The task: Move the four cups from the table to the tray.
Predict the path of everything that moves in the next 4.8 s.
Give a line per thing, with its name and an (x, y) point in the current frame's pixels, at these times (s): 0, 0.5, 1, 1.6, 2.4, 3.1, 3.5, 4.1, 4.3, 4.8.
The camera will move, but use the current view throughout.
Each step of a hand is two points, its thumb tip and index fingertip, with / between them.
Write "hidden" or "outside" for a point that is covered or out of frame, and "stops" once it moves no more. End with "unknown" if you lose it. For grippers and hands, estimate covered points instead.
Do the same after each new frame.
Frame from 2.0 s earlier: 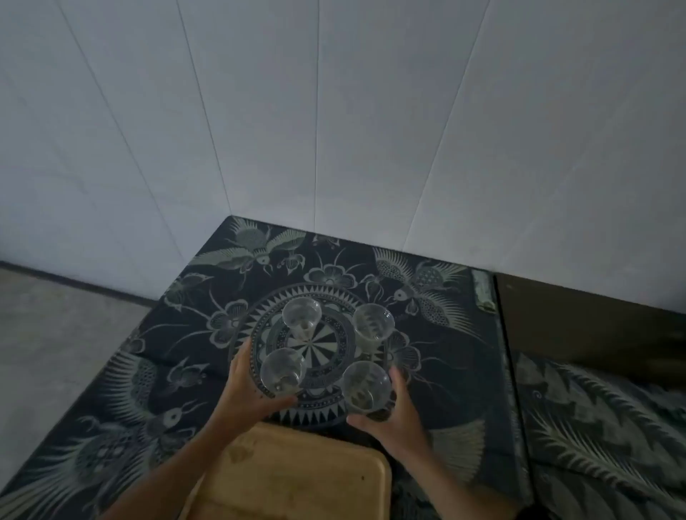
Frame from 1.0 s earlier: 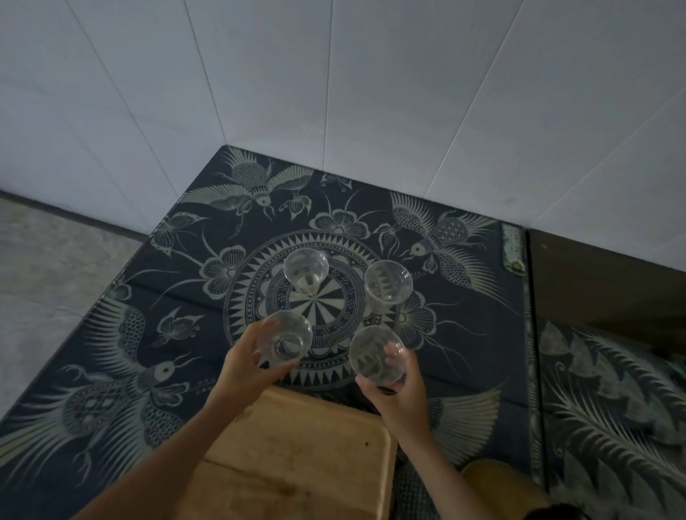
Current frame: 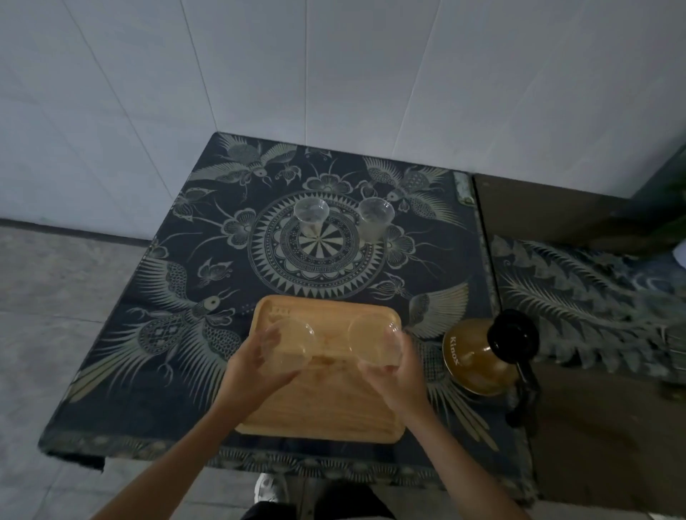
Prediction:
clear plastic cup: (288, 345) (290, 383) stops
clear plastic cup: (374, 341) (362, 390) stops
clear plastic cup: (312, 214) (312, 214) (312, 214) (312, 214) (312, 214) (312, 212) (311, 210) (307, 241) (303, 267) (302, 311)
clear plastic cup: (375, 217) (375, 217) (375, 217) (375, 217) (375, 217) (377, 215) (380, 216) (394, 240) (391, 266) (369, 315)
left hand: (302, 373)/(282, 326) (301, 413)/(286, 367) (297, 422)/(285, 365) (303, 337)/(262, 265) (319, 238)/(282, 209) (322, 224)/(304, 214) (321, 224)/(303, 209) (311, 265)/(296, 240) (304, 293)/(293, 267) (298, 339)/(288, 304)
right hand: (356, 363)/(383, 325) (341, 410)/(367, 370) (339, 429)/(367, 378) (376, 341)/(416, 293) (368, 237)/(399, 218) (365, 229)/(384, 216) (368, 233)/(387, 215) (379, 263)/(401, 237) (376, 289)/(397, 265) (358, 341)/(378, 308)

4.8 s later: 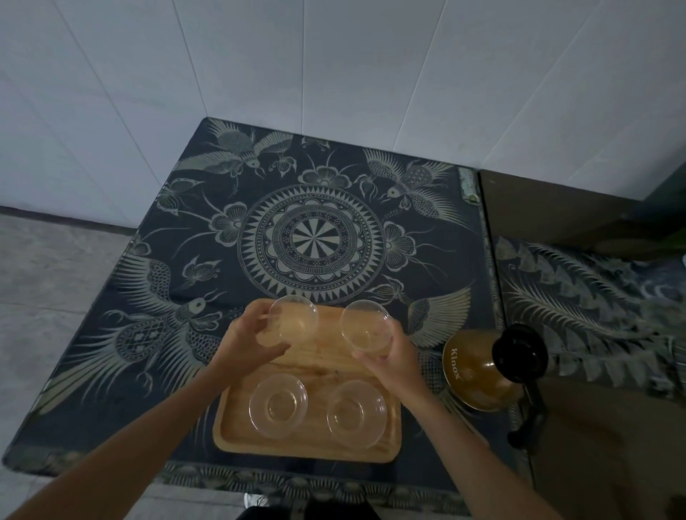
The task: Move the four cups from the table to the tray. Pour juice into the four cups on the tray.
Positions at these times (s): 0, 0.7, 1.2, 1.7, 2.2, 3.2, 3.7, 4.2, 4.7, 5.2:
juice pitcher with black lid and handle: (490, 368) (490, 368) (490, 368) (490, 368) (490, 368) (490, 366) (485, 379) (469, 404) (466, 410) (463, 402)
left hand: (288, 350)/(278, 312) (287, 360)/(279, 317) (275, 351)/(252, 272) (396, 380)/(391, 279) (497, 399)/(471, 327) (494, 394)/(459, 352) (485, 400)/(443, 368) (486, 430)/(414, 389) (474, 437)/(410, 400) (470, 430)/(409, 395)
right hand: (353, 354)/(375, 318) (346, 365)/(369, 321) (407, 386)/(429, 342) (506, 412)/(538, 374) (524, 411)/(537, 367) (536, 361)/(501, 344) (514, 353)/(476, 359) (487, 379)/(444, 397) (460, 397)/(419, 416) (446, 399)/(405, 417)

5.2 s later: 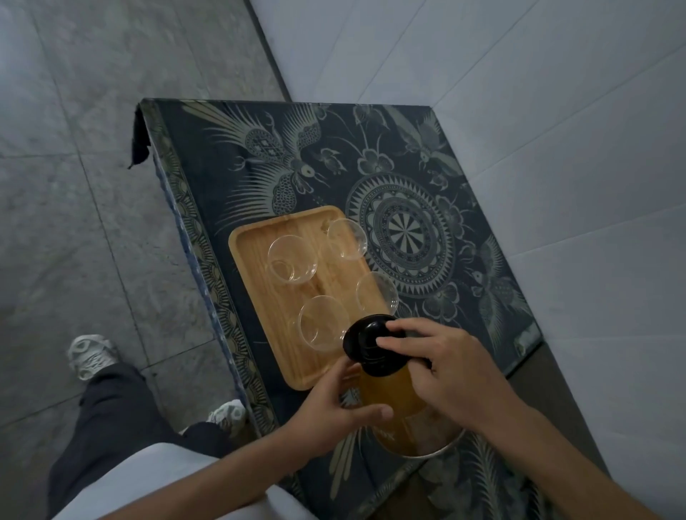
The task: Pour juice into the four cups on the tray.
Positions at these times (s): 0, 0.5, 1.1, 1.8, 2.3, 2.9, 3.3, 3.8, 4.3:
juice pitcher with black lid and handle: (404, 395) (407, 387) (410, 385) (406, 393) (398, 403) (404, 410) (406, 411) (414, 407) (461, 393)
left hand: (390, 412)/(374, 350) (397, 400)/(377, 341) (403, 397)/(381, 336) (391, 403)/(379, 345) (377, 419)/(372, 361) (367, 433)/(369, 381) (369, 427)/(372, 384) (382, 419)/(377, 370) (456, 413)/(429, 341)
right hand: (417, 359)/(376, 339) (412, 345)/(370, 333) (418, 342)/(377, 327) (412, 335)/(367, 316) (401, 341)/(360, 319) (407, 345)/(366, 321) (410, 343)/(368, 316) (430, 347)/(385, 316) (508, 364)/(475, 322)

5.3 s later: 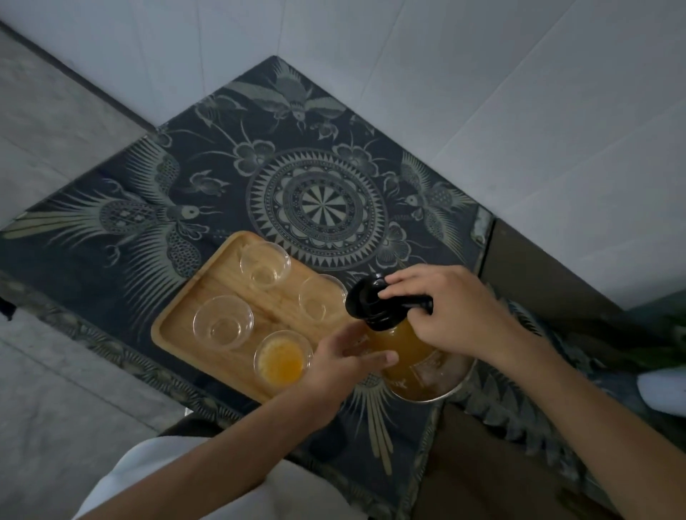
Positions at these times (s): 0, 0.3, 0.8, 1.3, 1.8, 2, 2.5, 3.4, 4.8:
juice pitcher with black lid and handle: (414, 347) (409, 340) (408, 344) (411, 341) (421, 340) (424, 338) stops
left hand: (397, 361)/(381, 325) (394, 357)/(379, 323) (395, 359)/(378, 328) (392, 356)/(381, 325) (400, 350)/(388, 322) (401, 347)/(389, 320) (398, 345)/(389, 317) (399, 350)/(396, 324) (398, 350)/(394, 328)
right hand: (417, 308)/(376, 295) (406, 299)/(366, 288) (402, 297)/(359, 288) (402, 291)/(359, 282) (409, 285)/(363, 278) (411, 283)/(365, 275) (407, 281)/(361, 275) stops

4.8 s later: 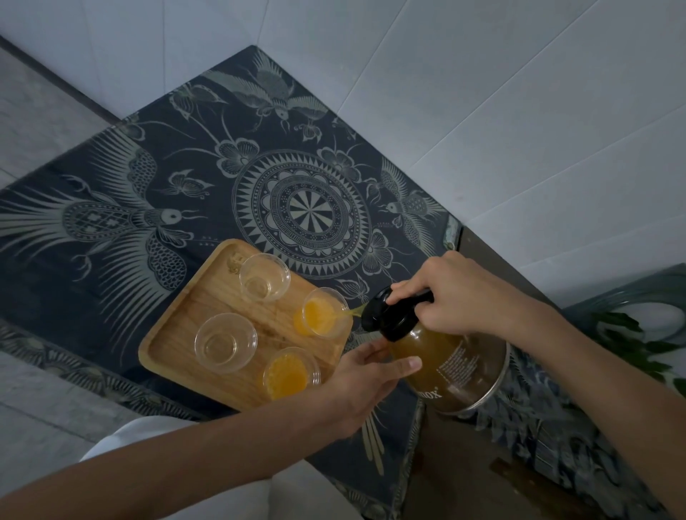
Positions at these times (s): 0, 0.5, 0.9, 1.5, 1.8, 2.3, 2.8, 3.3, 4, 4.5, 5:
juice pitcher with black lid and handle: (447, 357) (442, 355) (436, 351) (377, 326) (356, 323) (356, 300) (352, 287) (346, 280) (357, 291) (369, 286) (373, 282)
left hand: (418, 369)/(405, 344) (419, 368)/(401, 337) (428, 358)/(399, 307) (363, 331)/(346, 288) (340, 325)/(331, 293) (332, 300)/(315, 279) (325, 293)/(311, 274) (320, 289)/(305, 273) (327, 302)/(313, 285) (335, 301)/(323, 286) (336, 306)/(327, 281)
right hand: (429, 304)/(381, 298) (435, 306)/(388, 298) (459, 312)/(427, 283) (388, 279)/(351, 254) (353, 268)/(315, 252) (334, 251)/(291, 240) (326, 246)/(284, 237) (304, 247)/(275, 235) (312, 255)/(284, 242) (324, 245)/(290, 237) (325, 240)/(292, 234)

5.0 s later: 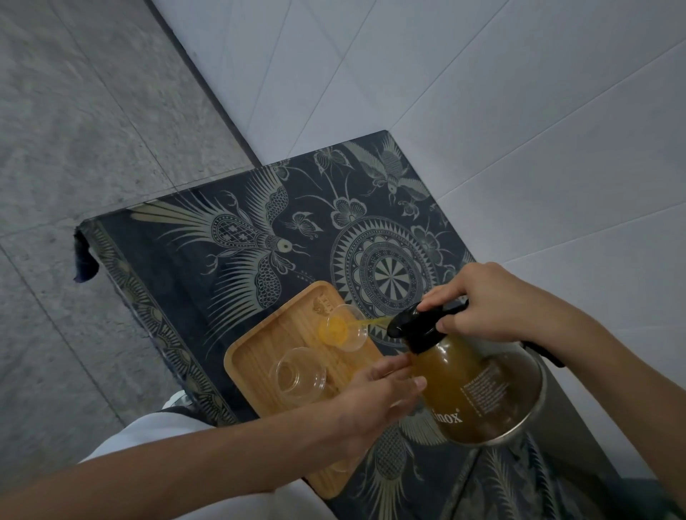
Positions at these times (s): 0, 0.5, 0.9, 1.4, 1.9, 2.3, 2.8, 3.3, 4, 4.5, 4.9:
juice pitcher with black lid and handle: (472, 378) (479, 380) (479, 382) (479, 382) (479, 385) (485, 395) (475, 426) (446, 477) (413, 450) (408, 430) (410, 426)
left hand: (427, 387)/(418, 357) (431, 384)/(422, 359) (433, 387)/(423, 361) (430, 390)/(420, 363) (429, 392)/(421, 365) (435, 383)/(432, 352) (431, 397)/(434, 357) (409, 462)/(389, 416) (373, 442)/(357, 421) (368, 430)/(361, 412) (379, 427)/(363, 399)
right hand: (439, 324)/(411, 308) (442, 322)/(413, 309) (442, 325)/(412, 312) (441, 326)/(409, 315) (440, 326)/(412, 320) (470, 334)/(446, 308) (488, 377)/(485, 341) (432, 427)/(417, 394) (373, 402)/(348, 375) (364, 385)/(338, 368) (362, 384)/(334, 366)

